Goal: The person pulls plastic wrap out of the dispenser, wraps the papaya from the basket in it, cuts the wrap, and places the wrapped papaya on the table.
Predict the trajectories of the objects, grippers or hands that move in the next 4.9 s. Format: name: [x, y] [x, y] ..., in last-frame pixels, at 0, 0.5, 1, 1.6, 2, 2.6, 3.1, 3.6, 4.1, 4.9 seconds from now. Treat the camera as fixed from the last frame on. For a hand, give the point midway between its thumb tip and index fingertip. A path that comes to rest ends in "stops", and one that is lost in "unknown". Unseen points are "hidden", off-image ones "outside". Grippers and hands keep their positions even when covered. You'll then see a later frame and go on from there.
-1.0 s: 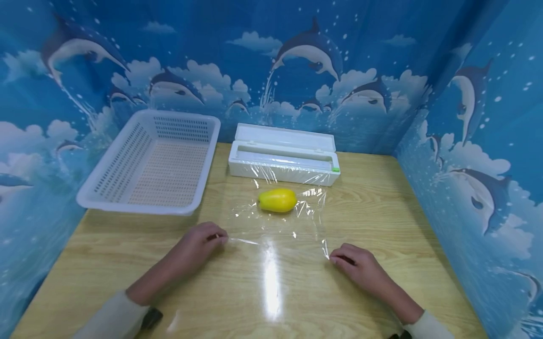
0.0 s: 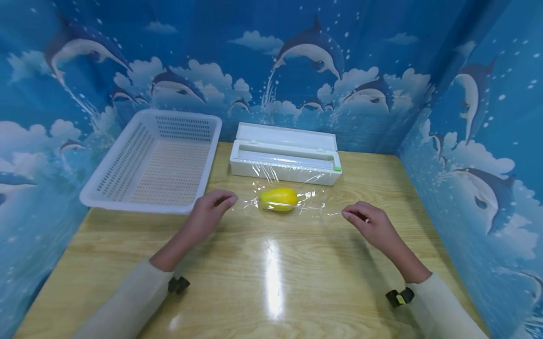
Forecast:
left hand: [235, 199] [241, 180] [239, 168] [239, 170] [237, 178] [236, 185] [236, 185] [235, 180] [257, 182] [274, 193]
right hand: [344, 215] [342, 193] [336, 179] [331, 181] [330, 188] [326, 195] [326, 197] [329, 193] [325, 186] [290, 197]

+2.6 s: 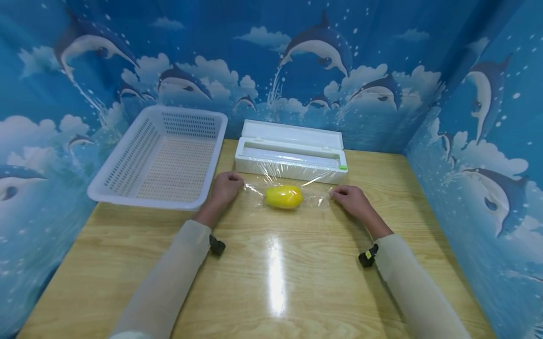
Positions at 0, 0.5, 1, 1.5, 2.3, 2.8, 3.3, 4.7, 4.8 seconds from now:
yellow papaya: [284, 197] [284, 197] [284, 197] [284, 197] [285, 196] [285, 195] [285, 193] [284, 184] [284, 184]
left hand: [241, 183] [241, 183] [240, 177] [262, 180] [279, 191] [278, 194] [277, 189] [277, 182] [277, 182]
right hand: [332, 194] [332, 195] [334, 192] [330, 185] [295, 196] [294, 195] [295, 191] [293, 182] [293, 181]

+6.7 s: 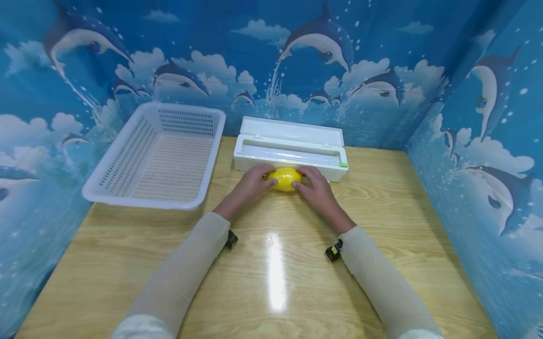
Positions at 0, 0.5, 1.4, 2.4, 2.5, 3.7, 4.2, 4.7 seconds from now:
left hand: [276, 176] [277, 175] [268, 154] [296, 159] [298, 159] [335, 158] [340, 158] [343, 159]
right hand: [293, 177] [294, 177] [293, 178] [299, 175] [300, 174] [343, 163] stops

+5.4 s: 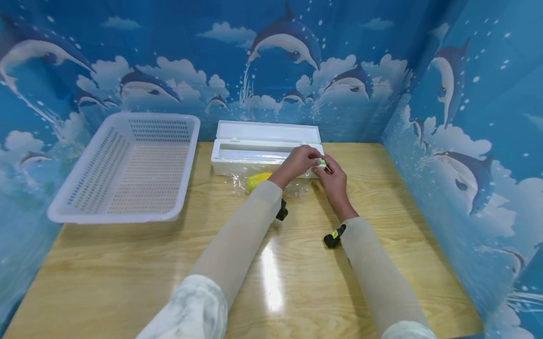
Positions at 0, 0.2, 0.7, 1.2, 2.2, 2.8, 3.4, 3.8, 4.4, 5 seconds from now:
green slide cutter: [322, 162] [323, 163] [322, 162] [320, 162] [309, 162] [305, 161] [297, 161] [276, 160] [256, 159] [244, 159]
left hand: [321, 160] [321, 161] [320, 162] [318, 162] [308, 163] [303, 163] [293, 164] [273, 164] [254, 162] [241, 159]

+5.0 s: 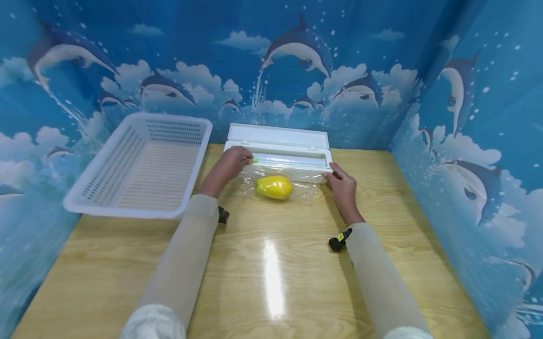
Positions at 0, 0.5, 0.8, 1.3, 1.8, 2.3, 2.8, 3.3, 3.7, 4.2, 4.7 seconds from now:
green slide cutter: [255, 161] [252, 160] [246, 160] [228, 158] [229, 158] [229, 157] hidden hidden hidden [229, 157] [229, 157]
white plastic basket: [146, 165] [144, 165] [141, 166] [128, 169] stops
left hand: [251, 161] [248, 161] [241, 160] [225, 156] [225, 156] [226, 156] [233, 161] [234, 163] [234, 164] [233, 166] [232, 172]
right hand: [327, 166] [327, 166] [327, 166] [328, 167] [327, 168] [327, 167] [327, 169] [327, 169] [328, 171] [328, 173] [329, 178]

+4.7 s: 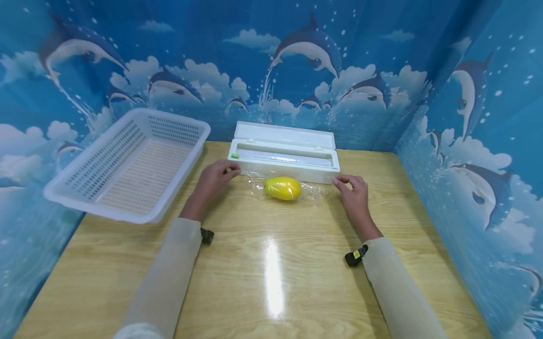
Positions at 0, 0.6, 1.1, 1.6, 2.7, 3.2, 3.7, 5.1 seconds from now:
left hand: [239, 170] [237, 179] [236, 184] [238, 187] [241, 188] [241, 186] [248, 178] [277, 186]
right hand: [335, 178] [336, 187] [332, 196] [327, 200] [322, 197] [322, 196] [323, 191] [294, 187]

